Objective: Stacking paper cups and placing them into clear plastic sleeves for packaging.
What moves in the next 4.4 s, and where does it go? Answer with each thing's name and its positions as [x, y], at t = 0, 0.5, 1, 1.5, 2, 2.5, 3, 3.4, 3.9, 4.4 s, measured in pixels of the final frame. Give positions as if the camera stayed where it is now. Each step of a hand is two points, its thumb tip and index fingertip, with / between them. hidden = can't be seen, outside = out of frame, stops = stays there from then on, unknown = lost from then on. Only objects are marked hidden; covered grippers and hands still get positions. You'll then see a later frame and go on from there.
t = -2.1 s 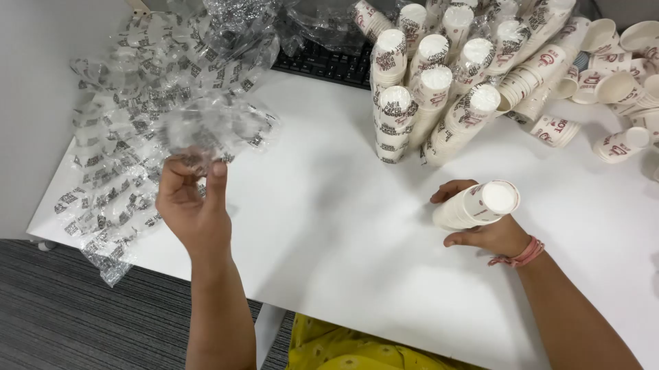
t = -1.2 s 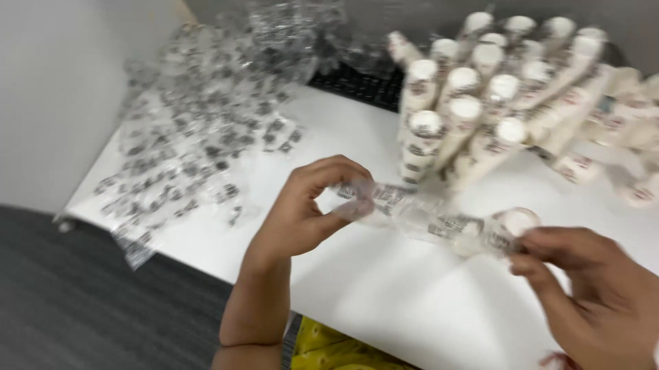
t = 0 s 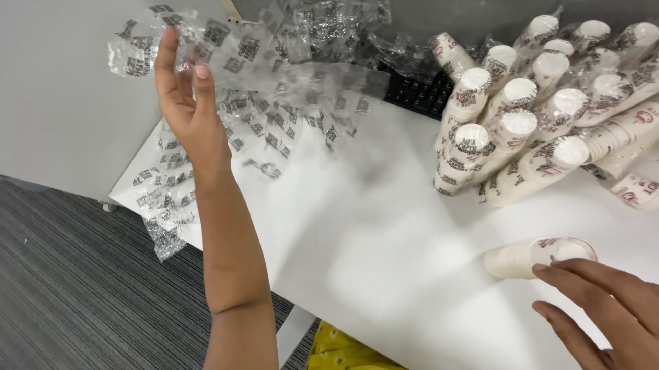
clear printed plastic sleeve: [211, 51] [319, 103] outside outside outside outside outside outside outside [655, 248]
left hand: [205, 70]/[179, 42] [270, 95]/[213, 60] [648, 354]/[622, 329] outside/[654, 325] outside [640, 284]/[592, 275] [598, 279]/[552, 277] [574, 267]/[534, 268] [550, 284]/[525, 277] [530, 282]/[522, 272]
right hand: [541, 302]/[544, 264] [572, 316]/[584, 277] outside outside outside outside outside [651, 263]/outside [598, 262]/[600, 232] [589, 281]/[568, 255]

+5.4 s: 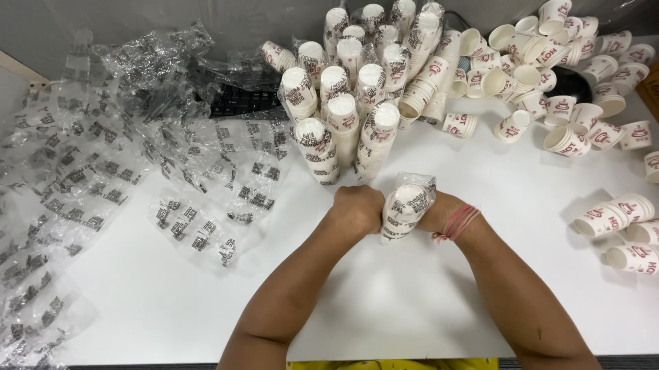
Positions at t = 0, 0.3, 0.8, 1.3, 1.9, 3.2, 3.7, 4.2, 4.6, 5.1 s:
tall stack of paper cups: [405, 209] [405, 209] [412, 210] [416, 204] [426, 149] [462, 158] [451, 154] [470, 157] [472, 160] [454, 192]
clear printed plastic sleeve: [408, 206] [407, 205] [413, 208] [417, 202] [423, 147] [458, 158] [449, 154] [469, 157] [471, 160] [453, 192]
left hand: [374, 229]/[371, 220] [372, 237]/[371, 214] [401, 248]/[416, 202] [405, 243]/[426, 201] [444, 196]/[442, 177] [429, 180]/[425, 165] [420, 183]/[413, 175] [428, 172]/[425, 169] [414, 166]/[417, 158] [433, 190]/[433, 175]
right hand: [388, 222]/[402, 221] [387, 221]/[401, 221] [389, 219]/[394, 216] [409, 215]/[400, 197] [440, 217]/[439, 156] [445, 187]/[450, 183] [439, 208]/[429, 203] [438, 189]/[436, 153] [441, 185]/[448, 155] [435, 206]/[458, 186]

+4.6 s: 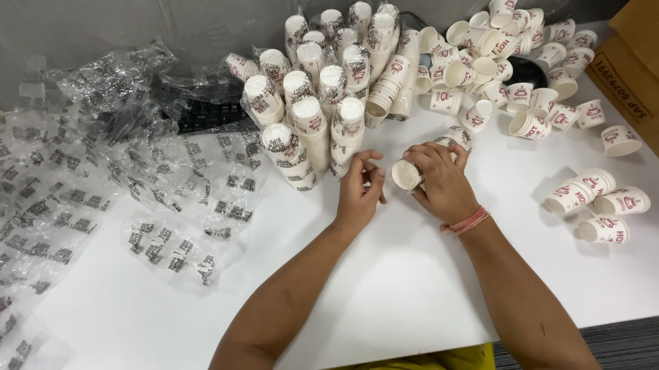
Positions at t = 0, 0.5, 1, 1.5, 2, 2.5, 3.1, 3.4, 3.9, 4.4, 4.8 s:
tall stack of paper cups: [430, 159] [416, 190] [432, 228] [427, 199] [415, 135] [405, 126] [360, 108] stops
clear printed plastic sleeve: [430, 159] [416, 190] [432, 228] [427, 199] [415, 135] [405, 126] [360, 108] stops
medium stack of paper cups: [388, 85] [388, 85] [388, 85] [388, 85] [388, 85] [388, 85] [388, 85] [394, 78] [400, 100] [389, 165] [397, 164]
sleeved stack of paper cups: [407, 74] [407, 74] [407, 74] [407, 74] [407, 74] [407, 74] [407, 74] [407, 74] [414, 67] [409, 103] [409, 103]
left hand: [379, 170]/[382, 162] [398, 191]/[396, 177] [398, 210]/[402, 198] [391, 175]/[399, 165] [405, 182]/[390, 163] [391, 183]/[377, 156] [388, 175]/[377, 154] [386, 175]/[382, 158] [384, 176]/[384, 167] [405, 187]/[385, 151] [397, 181]/[389, 144]
right hand: [408, 185]/[408, 156] [401, 207]/[418, 185] [403, 201]/[396, 183] [416, 171]/[405, 182] [413, 180]/[409, 167] [395, 166]/[401, 145] [392, 151]/[385, 124] [382, 126]/[389, 90] [394, 128]/[403, 108] [399, 176]/[404, 147] [404, 189]/[395, 151]

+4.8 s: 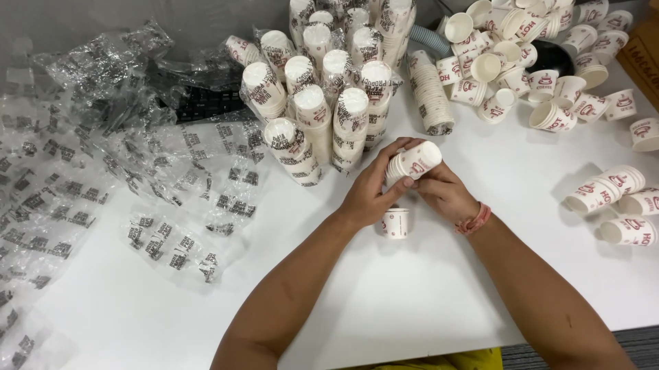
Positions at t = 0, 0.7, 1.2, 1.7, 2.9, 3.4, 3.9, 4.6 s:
medium stack of paper cups: [414, 163] [397, 170] [395, 167] [397, 170] [399, 167] [411, 177] [398, 164] [401, 167]
white paper cup with red print: hidden [426, 158] [438, 177] [425, 187] stops
left hand: [412, 180]/[403, 139] [411, 186]/[400, 160] [406, 179]/[395, 155] [410, 192]/[399, 158] [399, 183]/[392, 154] [412, 195]/[407, 163] [399, 181]/[391, 151] [402, 186]/[390, 151]
right hand: [417, 187]/[408, 146] [439, 158]/[436, 136] [431, 193]/[428, 166] [438, 177]/[438, 147] [444, 180]/[449, 153] [424, 191]/[426, 157] [421, 194]/[427, 158] [429, 192]/[431, 165]

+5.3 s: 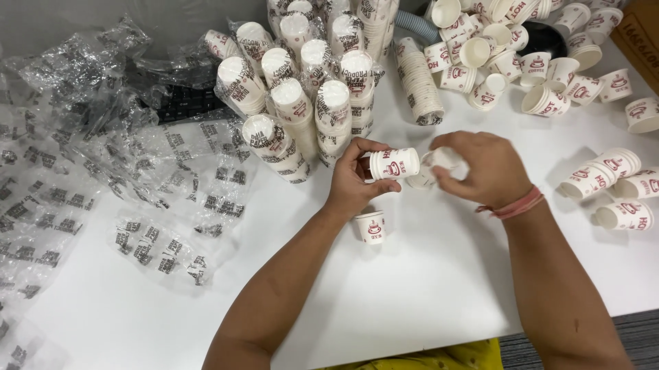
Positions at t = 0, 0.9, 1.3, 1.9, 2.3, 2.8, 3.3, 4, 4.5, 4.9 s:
medium stack of paper cups: [394, 163] [390, 157] [406, 173] [389, 158] [408, 170] [408, 168] hidden hidden hidden hidden
short stack of paper cups: [371, 227] [371, 227] [371, 227] [371, 227] [371, 227] [353, 240] [419, 174] [379, 161] [434, 161] [406, 167]
left hand: [398, 188]/[385, 151] [395, 181]/[382, 147] [403, 198]/[398, 157] [395, 178]/[387, 140] [413, 191]/[409, 155] [402, 191]/[400, 147] [406, 197]/[398, 176] [356, 162]/[367, 165] [385, 170]/[381, 150] [402, 174]/[390, 140]
right hand: [436, 171]/[438, 148] [447, 165]/[450, 139] [413, 197]/[411, 151] [413, 190]/[416, 162] [404, 196]/[410, 149] [373, 264]/[356, 248] [418, 195]/[416, 167] [398, 191]/[394, 146] [413, 175]/[423, 140] [468, 148]/[472, 108]

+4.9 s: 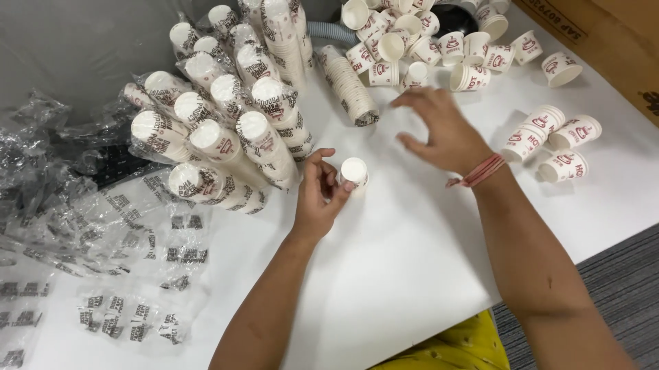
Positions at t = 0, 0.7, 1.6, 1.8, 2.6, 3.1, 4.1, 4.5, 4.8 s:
short stack of paper cups: [522, 144] [358, 174] [316, 173] [329, 177] [342, 192] [322, 185] [349, 191] stops
short stack of paper cups: [384, 73] [384, 73] [384, 73] [384, 73] [384, 73] [384, 73] [384, 73] [385, 78] [400, 80]
left hand: [350, 182]/[331, 152] [356, 205]/[324, 153] [333, 197]/[313, 160] [341, 203]/[322, 160] [363, 211]/[335, 183] [353, 203]/[317, 182] [378, 209]/[343, 151] [381, 224]/[356, 155] [361, 203]/[338, 145]
right hand: [405, 142]/[398, 105] [367, 192]/[363, 152] [374, 185]/[368, 157] [368, 200]/[361, 148] [369, 196]/[370, 162] [362, 195]/[357, 153] [393, 118]/[392, 89] [386, 95]/[394, 62] [389, 99]/[398, 71]

